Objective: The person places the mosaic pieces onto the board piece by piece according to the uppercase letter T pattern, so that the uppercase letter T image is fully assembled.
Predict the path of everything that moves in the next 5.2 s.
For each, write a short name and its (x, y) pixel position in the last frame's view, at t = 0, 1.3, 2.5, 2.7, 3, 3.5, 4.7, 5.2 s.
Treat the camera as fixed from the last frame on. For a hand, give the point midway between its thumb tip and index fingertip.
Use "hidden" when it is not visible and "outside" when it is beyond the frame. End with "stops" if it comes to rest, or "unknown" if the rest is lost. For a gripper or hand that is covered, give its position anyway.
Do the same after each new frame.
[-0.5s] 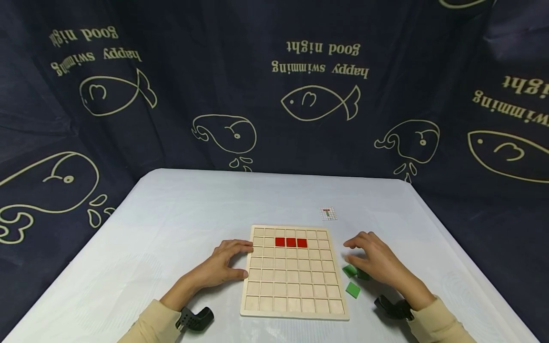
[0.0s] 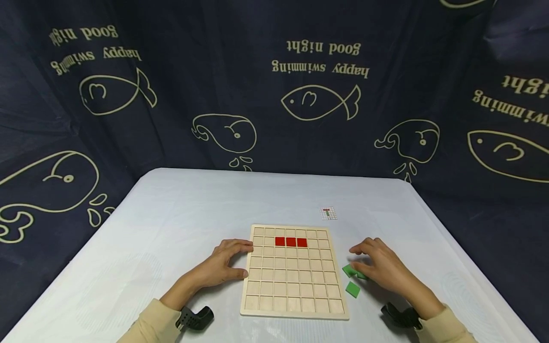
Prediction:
green square tile: (361, 275) (363, 273) (363, 274) (363, 273) (362, 271) (349, 262) (318, 252) (308, 251)
right hand: (353, 260) (364, 277) (368, 278) (369, 277) (367, 274) (353, 266) (321, 254) (310, 253)

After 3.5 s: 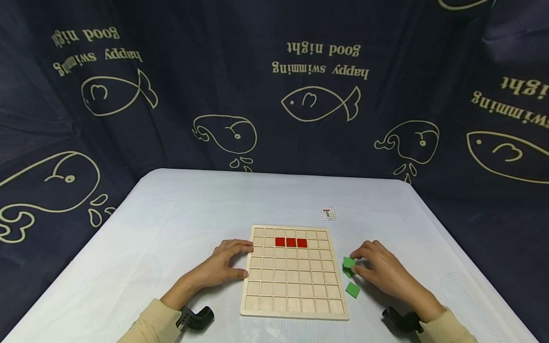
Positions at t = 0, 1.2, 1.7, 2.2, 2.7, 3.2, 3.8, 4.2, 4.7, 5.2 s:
green square tile: (349, 262) (318, 253) (308, 251) (299, 250) (295, 251) stops
right hand: (353, 266) (321, 255) (310, 253) (302, 252) (296, 253) (295, 254) (294, 254) (294, 254) (296, 254) (303, 252)

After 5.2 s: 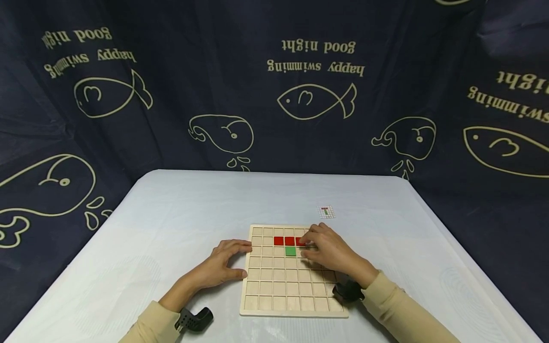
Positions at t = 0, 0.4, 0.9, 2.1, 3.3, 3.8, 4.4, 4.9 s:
green square tile: hidden hidden hidden (347, 268) (348, 268) (346, 267) (341, 264) (334, 263)
right hand: (301, 251) (309, 249) (321, 250) (347, 267) (350, 270) (350, 269) (345, 267) (337, 265)

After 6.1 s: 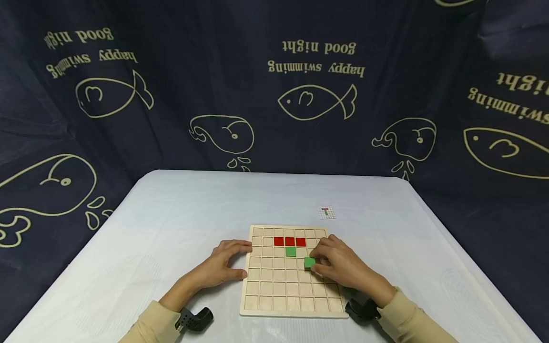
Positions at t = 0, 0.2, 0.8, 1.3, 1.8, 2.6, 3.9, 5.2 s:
green square tile: (310, 262) (306, 261) (297, 261) (293, 261) stops
right hand: (312, 265) (308, 264) (299, 264) (295, 266) (293, 265) (292, 266) (307, 267) (339, 279)

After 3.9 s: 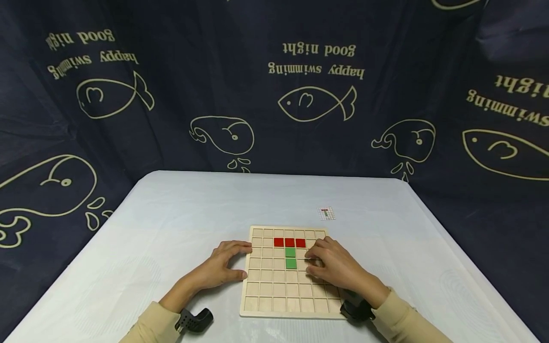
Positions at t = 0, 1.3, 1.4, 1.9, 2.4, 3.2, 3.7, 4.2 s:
green square tile: hidden hidden hidden (351, 287) (353, 287) (353, 284) (350, 281) (338, 277)
right hand: (307, 267) (339, 280) (341, 281) (347, 286) (351, 289) (353, 289) (350, 286) (337, 281)

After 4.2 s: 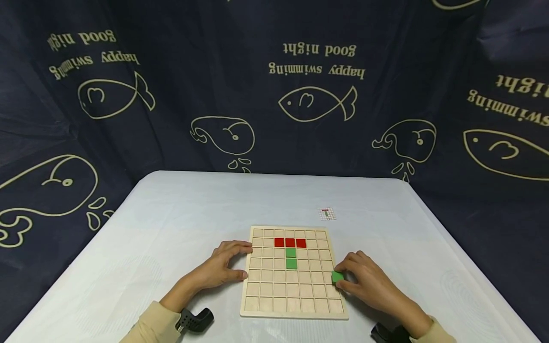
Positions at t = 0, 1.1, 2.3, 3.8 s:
green square tile: (338, 277) (303, 274) (292, 275) (292, 276)
right hand: (337, 281) (303, 277) (291, 279) (298, 274)

